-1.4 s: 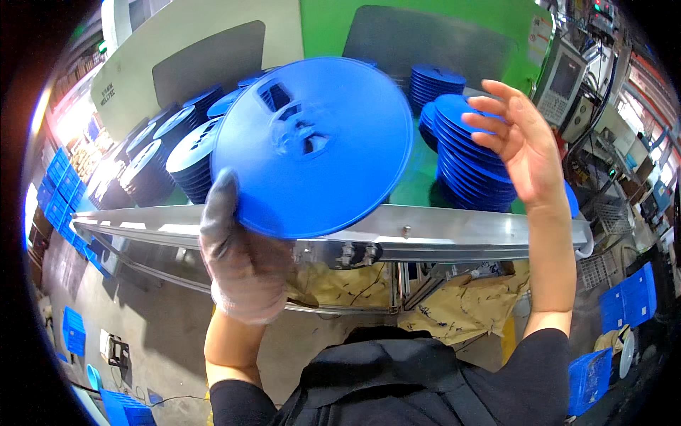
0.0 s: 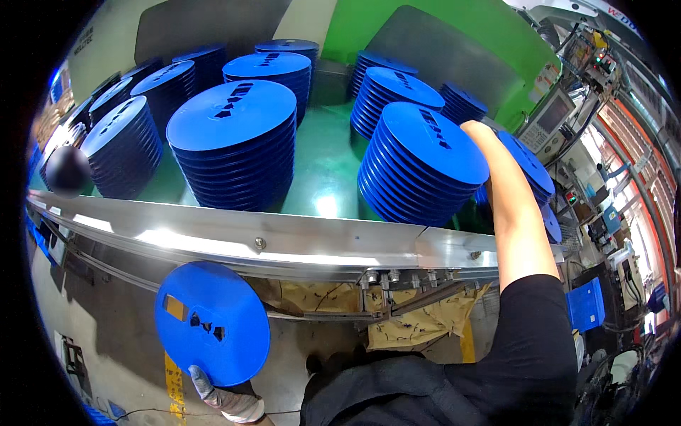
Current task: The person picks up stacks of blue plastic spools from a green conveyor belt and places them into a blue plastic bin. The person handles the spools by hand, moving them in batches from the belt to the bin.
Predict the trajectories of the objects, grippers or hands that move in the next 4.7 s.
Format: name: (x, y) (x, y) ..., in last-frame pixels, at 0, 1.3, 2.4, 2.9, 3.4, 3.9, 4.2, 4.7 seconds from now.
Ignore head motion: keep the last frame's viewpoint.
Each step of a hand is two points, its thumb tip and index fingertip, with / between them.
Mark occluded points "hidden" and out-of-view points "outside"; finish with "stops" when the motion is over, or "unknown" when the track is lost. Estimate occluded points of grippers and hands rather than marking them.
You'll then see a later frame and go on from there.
blue plastic spool: (212, 323) (376, 183) hidden hidden hidden hidden hidden hidden
blue plastic spool: hidden (577, 217) (343, 354) (245, 332) hidden hidden hidden hidden
left hand: (188, 371)/(191, 344) (274, 156)/(310, 130) (298, 423)/(283, 414) outside/(282, 421) (272, 410)/(259, 398) (284, 365)/(278, 353) (291, 378)/(285, 362) (289, 401)/(279, 385)
right hand: (462, 137)/(464, 134) (605, 268)/(610, 245) (372, 342)/(366, 338) (272, 321)/(270, 325) (300, 329)/(301, 330) (396, 357)/(396, 356) (372, 350)/(372, 348) (359, 345)/(361, 344)

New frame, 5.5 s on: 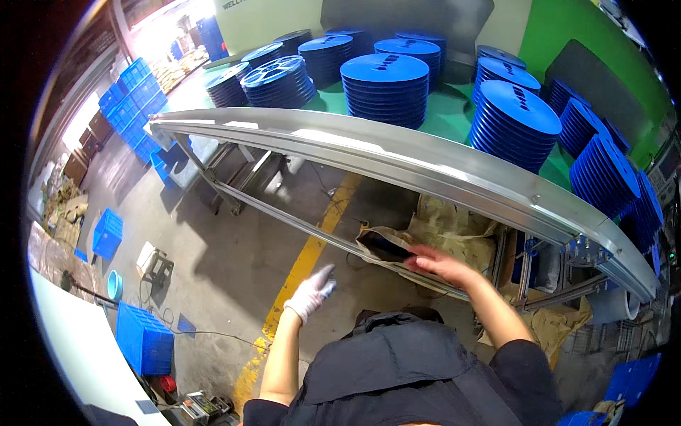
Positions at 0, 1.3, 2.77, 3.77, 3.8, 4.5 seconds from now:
blue plastic spool: hidden (427, 99) (412, 280) hidden hidden hidden
stack of blue spools: (385, 91) (374, 84) (387, 106) (399, 93) stops
left hand: (336, 282)/(335, 263) (338, 55)/(337, 57) (357, 67)/(366, 66) (357, 63)/(363, 68) (356, 63)/(362, 67) (365, 64)/(358, 61)
right hand: (424, 261)/(415, 249) (435, 90)/(444, 98) (435, 295)/(434, 300) (356, 223)/(351, 217) (354, 216)/(347, 209) (410, 93)/(452, 80)

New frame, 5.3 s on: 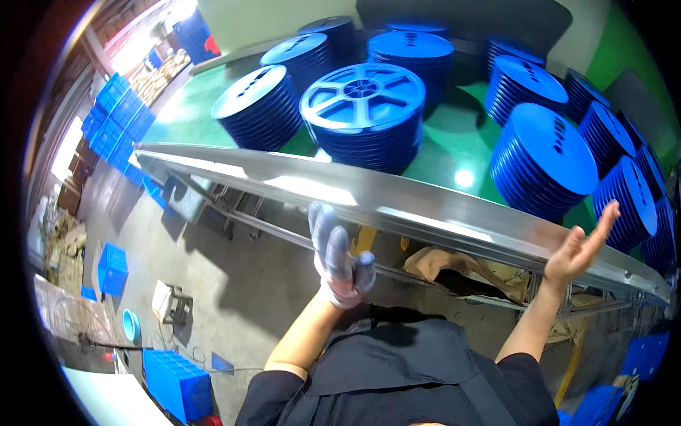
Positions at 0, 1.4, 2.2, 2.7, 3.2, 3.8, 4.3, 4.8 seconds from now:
stack of blue spools: (364, 117) (364, 117) (367, 109) (368, 103) (213, 64) (236, 70) stops
left hand: (366, 251)/(341, 224) (241, 139)/(248, 103) (312, 76)/(340, 91) (306, 71)/(342, 81) (173, 30)/(206, 9) (247, 89)/(244, 73) (208, 90)/(214, 75) (331, 231)/(297, 216)
right hand: (580, 233)/(610, 207) (408, 122)/(416, 149) (425, 89)/(434, 96) (428, 84)/(431, 93) outside (282, 42)/(304, 51) (280, 75)/(312, 56) (533, 388)/(536, 369)

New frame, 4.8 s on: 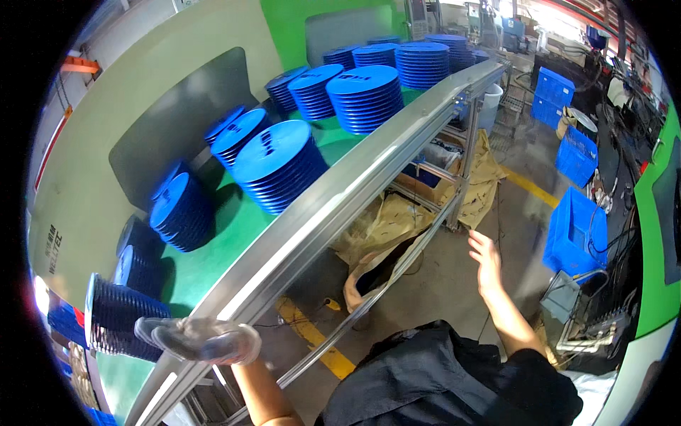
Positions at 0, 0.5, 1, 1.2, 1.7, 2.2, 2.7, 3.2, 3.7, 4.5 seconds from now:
blue plastic spool: hidden (422, 48) (422, 48) (422, 48) (445, 45) (425, 14) (409, 42) (419, 44) stops
left hand: (205, 333)/(174, 335) (427, 244)/(425, 219) (442, 210)/(445, 194) (434, 200)/(433, 188) (430, 215)/(425, 206) (443, 208)/(436, 201) (453, 211)/(448, 210) (433, 228)/(429, 221) (428, 228)/(425, 216) (450, 180)/(443, 184)
right hand: (486, 240)/(472, 232) (517, 214)/(512, 209) (461, 54)/(462, 49) (445, 46)/(443, 43) (472, 42)/(465, 37) (438, 7)/(435, 4) (414, 35)/(408, 34) (441, 30)/(432, 29) (460, 49)/(450, 38) (463, 33)/(457, 29)

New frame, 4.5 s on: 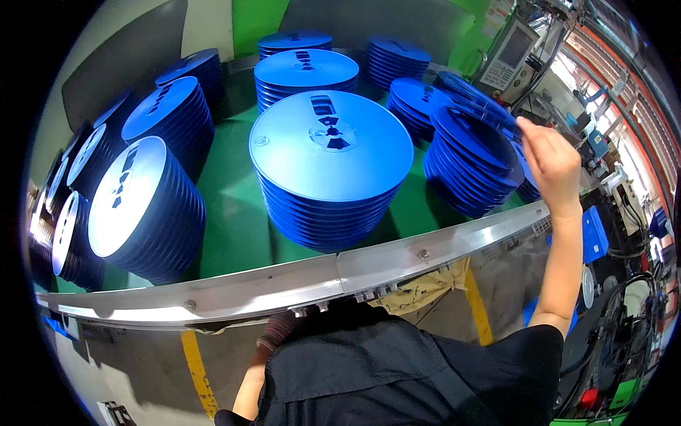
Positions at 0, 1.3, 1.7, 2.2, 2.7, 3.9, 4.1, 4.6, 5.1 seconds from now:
small batch of blue spools: (478, 103) (420, 90) (420, 90) (420, 90) (420, 90) hidden hidden hidden hidden
blue plastic spool: (475, 141) (475, 141) (479, 134) (500, 148) (495, 151) (476, 158) stops
left hand: (309, 319)/(307, 310) (299, 324)/(301, 311) (295, 317)/(293, 309) (294, 320)/(294, 311) (293, 320)/(293, 310) (265, 338)/(265, 323) (253, 341)/(255, 325) (235, 350)/(238, 336) (252, 394)/(255, 381)
right hand: (527, 139)/(523, 121) (461, 130)/(460, 101) (509, 164)/(507, 150) (541, 174)/(540, 167) (531, 174)/(537, 156) (406, 114)/(397, 93) (416, 115)/(408, 91) (440, 97)/(425, 66) (379, 312)/(374, 304)

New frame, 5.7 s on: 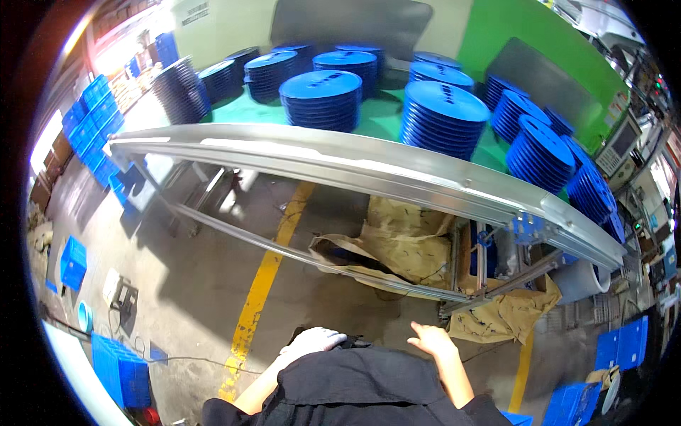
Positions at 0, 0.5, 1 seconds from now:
left hand: (334, 350)/(343, 338) (226, 338)/(226, 328) (205, 316)/(205, 306)
right hand: (409, 340)/(413, 322) (266, 302)/(259, 283) (235, 281)/(232, 268)

